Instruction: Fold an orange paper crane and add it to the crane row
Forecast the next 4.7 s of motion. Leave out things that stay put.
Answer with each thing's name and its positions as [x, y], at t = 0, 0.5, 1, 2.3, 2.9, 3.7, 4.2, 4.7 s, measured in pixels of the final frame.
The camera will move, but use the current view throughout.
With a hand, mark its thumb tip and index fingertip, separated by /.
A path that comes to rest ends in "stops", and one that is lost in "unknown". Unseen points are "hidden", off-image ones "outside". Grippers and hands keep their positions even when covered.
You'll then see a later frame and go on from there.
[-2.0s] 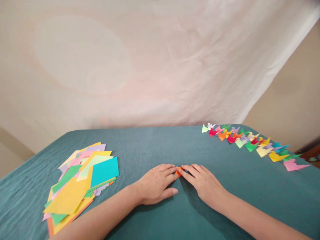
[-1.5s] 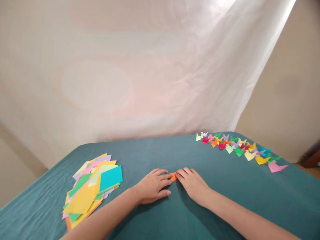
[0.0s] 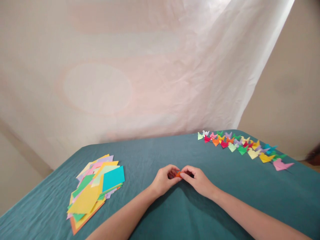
left hand: [181, 178]/[180, 173] [180, 176]/[181, 181] [178, 175]/[180, 181] [177, 172]/[178, 176] [177, 172]/[178, 177] [178, 173]/[178, 176] [176, 171]/[175, 173] [175, 173]/[178, 173]
right hand: [182, 174]/[182, 177] [184, 169]/[184, 173] [184, 169]/[182, 169] [183, 172]/[182, 172] [182, 176]/[180, 174] [180, 177]/[181, 181] [183, 172]/[184, 175] [182, 174]/[180, 175]

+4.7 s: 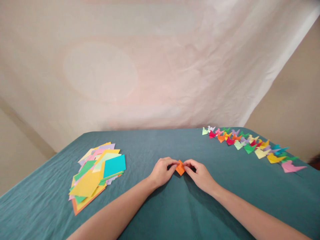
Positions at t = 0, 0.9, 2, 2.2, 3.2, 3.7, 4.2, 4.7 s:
left hand: [177, 165]/[181, 166] [178, 173]/[183, 170] stops
right hand: [185, 167]/[183, 168] [186, 170]/[183, 168] [188, 175]/[182, 173] stops

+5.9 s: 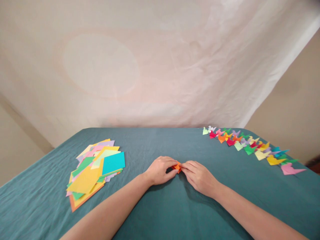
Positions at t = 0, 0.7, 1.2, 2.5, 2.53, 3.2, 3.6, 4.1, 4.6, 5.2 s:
left hand: [178, 171]/[182, 167] [178, 173]/[181, 165] [177, 169]/[180, 164] [176, 165]/[175, 166] [176, 165]/[176, 165] [175, 168]/[177, 165] [176, 169]/[175, 163] [177, 169]/[174, 162] [175, 169]/[175, 163] [176, 170]/[175, 168]
right hand: [186, 174]/[179, 170] [187, 173]/[178, 168] [184, 173]/[178, 170] [180, 178]/[179, 171] [180, 178]/[179, 171] [180, 178]/[179, 172] [185, 172]/[181, 171] [184, 164]/[180, 164] stops

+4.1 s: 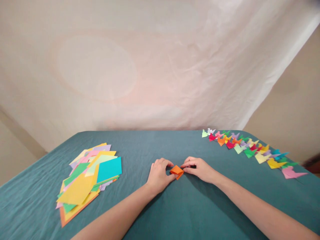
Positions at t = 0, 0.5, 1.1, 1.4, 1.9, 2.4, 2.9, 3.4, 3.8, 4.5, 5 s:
left hand: [176, 175]/[173, 168] [175, 175]/[174, 169] [176, 177]/[175, 175] [177, 177]/[175, 173] [177, 177]/[175, 173] [177, 177]/[175, 172] [178, 177]/[178, 171] [179, 175]/[179, 171] [179, 175]/[179, 171] [177, 176]/[175, 170] [179, 169]/[182, 165]

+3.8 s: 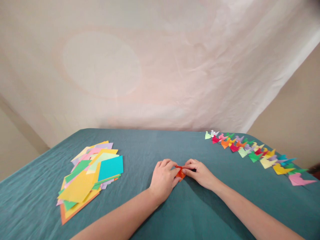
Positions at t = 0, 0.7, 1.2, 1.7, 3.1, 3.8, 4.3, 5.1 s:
left hand: [182, 177]/[183, 172] [180, 178]/[178, 171] [183, 171]/[185, 166] [181, 170]/[185, 169] [183, 175]/[185, 169] stops
right hand: [183, 170]/[180, 171] [181, 171]/[179, 169] [181, 171]/[180, 168] [181, 170]/[181, 168] [183, 170]/[181, 169] [184, 171]/[181, 169] [186, 170]/[182, 171] [188, 176]/[186, 177]

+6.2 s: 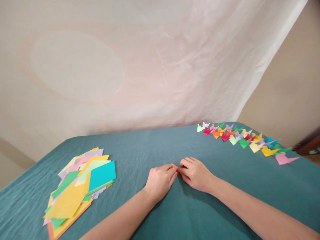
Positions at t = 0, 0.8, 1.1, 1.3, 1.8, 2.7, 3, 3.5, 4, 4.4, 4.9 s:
left hand: [176, 173]/[179, 171] [177, 179]/[178, 172] [175, 177]/[177, 174] [173, 175]/[176, 175] [172, 175]/[176, 173] [169, 179]/[176, 173] [169, 179]/[176, 173] [169, 181]/[176, 174] [168, 184]/[176, 183] [166, 187]/[175, 185] [166, 189]/[176, 183]
right hand: [181, 173]/[179, 173] [183, 171]/[177, 170] [183, 172]/[175, 170] [184, 172]/[176, 171] [181, 172]/[176, 171] [183, 178]/[175, 180] [183, 178]/[174, 182] [181, 172]/[174, 172] [184, 169]/[176, 169] [183, 170]/[178, 169] [185, 168]/[176, 165]

